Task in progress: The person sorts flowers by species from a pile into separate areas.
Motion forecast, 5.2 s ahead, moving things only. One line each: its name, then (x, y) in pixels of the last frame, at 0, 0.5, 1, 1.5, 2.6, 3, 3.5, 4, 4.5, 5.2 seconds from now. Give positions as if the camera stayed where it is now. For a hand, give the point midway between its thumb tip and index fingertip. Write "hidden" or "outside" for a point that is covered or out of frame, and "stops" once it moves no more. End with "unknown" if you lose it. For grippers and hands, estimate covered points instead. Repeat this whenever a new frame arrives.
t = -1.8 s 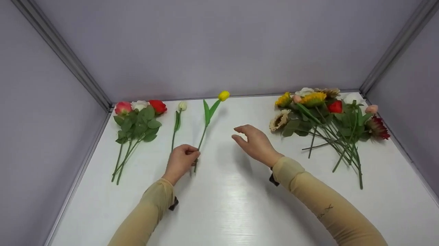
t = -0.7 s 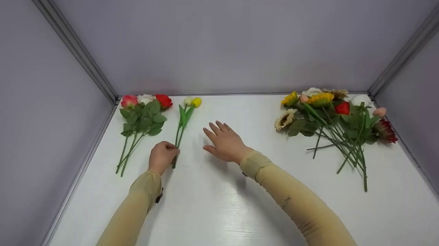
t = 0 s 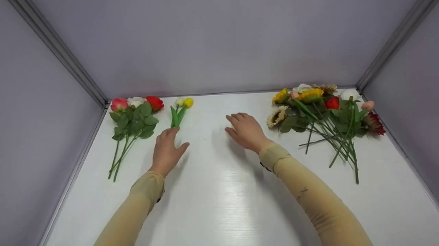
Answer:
pale pink tulip: (352, 130) (352, 130) (352, 130) (352, 130) (351, 131) (356, 121) (311, 98) (262, 101) (256, 112) (232, 116)
left hand: (185, 135) (233, 143) (275, 160) (307, 180) unknown
right hand: (227, 122) (275, 113) (323, 110) (346, 118) (349, 133) (348, 125) (301, 114) (258, 120) (253, 117) (230, 121)

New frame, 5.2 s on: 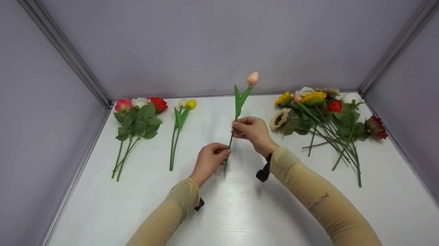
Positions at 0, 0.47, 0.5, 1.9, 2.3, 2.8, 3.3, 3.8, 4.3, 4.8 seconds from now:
pale pink tulip: (237, 118) (199, 128) (196, 128) (185, 131) stops
yellow sunflower: (325, 120) (325, 120) (325, 120) (325, 120) (325, 120) (325, 120) (325, 120) (330, 118) (318, 112) (271, 115)
left hand: (231, 149) (193, 153) (190, 153) (199, 141) (236, 148) (279, 165) (308, 186) (304, 185) (287, 166) (257, 152)
right hand: (234, 123) (212, 133) (210, 134) (232, 124) (285, 112) (333, 118) (330, 127) (330, 126) (310, 112) (266, 117)

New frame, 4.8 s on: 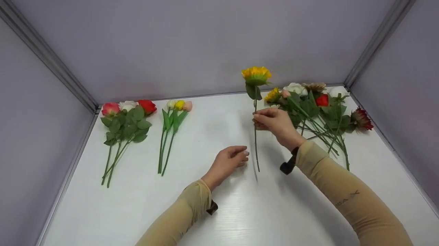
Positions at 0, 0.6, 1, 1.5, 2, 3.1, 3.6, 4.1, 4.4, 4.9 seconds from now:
yellow sunflower: (255, 113) (238, 117) (222, 118) (217, 122) (214, 124) stops
left hand: (248, 149) (240, 151) (224, 145) (218, 144) (216, 142) (296, 172) (300, 180) unknown
right hand: (255, 114) (237, 119) (243, 120) (250, 129) (256, 128) (339, 125) (339, 127) (343, 125) (343, 127) (342, 111)

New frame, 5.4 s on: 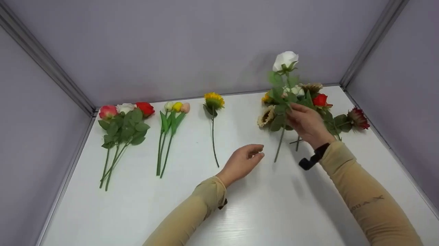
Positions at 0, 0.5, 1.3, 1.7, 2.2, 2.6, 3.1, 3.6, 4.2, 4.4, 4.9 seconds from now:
white rose: (287, 106) (244, 109) (193, 114) (118, 126) (115, 136) stops
left hand: (264, 149) (241, 148) (187, 149) (117, 157) (110, 164) (115, 156) (180, 143) (244, 157) (287, 175) (293, 179) (294, 181)
right hand: (288, 106) (244, 111) (211, 125) (179, 148) (166, 160) (184, 150) (238, 122) (292, 113) (326, 123) stops

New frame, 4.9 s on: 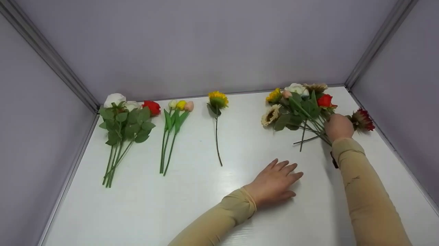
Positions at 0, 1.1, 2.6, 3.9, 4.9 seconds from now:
white and blue tulip: (320, 115) (318, 104) (234, 117) (164, 123) (168, 127)
left hand: (298, 182) (285, 171) (238, 156) (160, 152) (166, 147)
right hand: (327, 124) (318, 109) (234, 129) (194, 144) (202, 145)

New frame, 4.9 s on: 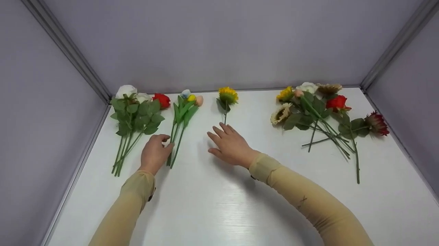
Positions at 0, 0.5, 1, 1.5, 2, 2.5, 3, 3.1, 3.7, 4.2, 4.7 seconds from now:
peach pink tulip: (320, 118) (320, 118) (320, 118) (320, 118) (321, 118) (323, 114) (311, 110) (302, 111) (245, 120) (240, 120) (221, 118)
left hand: (174, 140) (220, 141) (277, 160) (309, 181) (309, 187) (305, 183) (281, 151) (274, 142) (248, 124) (242, 125) (222, 123)
right hand: (210, 140) (261, 116) (328, 114) (335, 126) (335, 130) (336, 128) (313, 123) (302, 124) (249, 140) (241, 152) (231, 150)

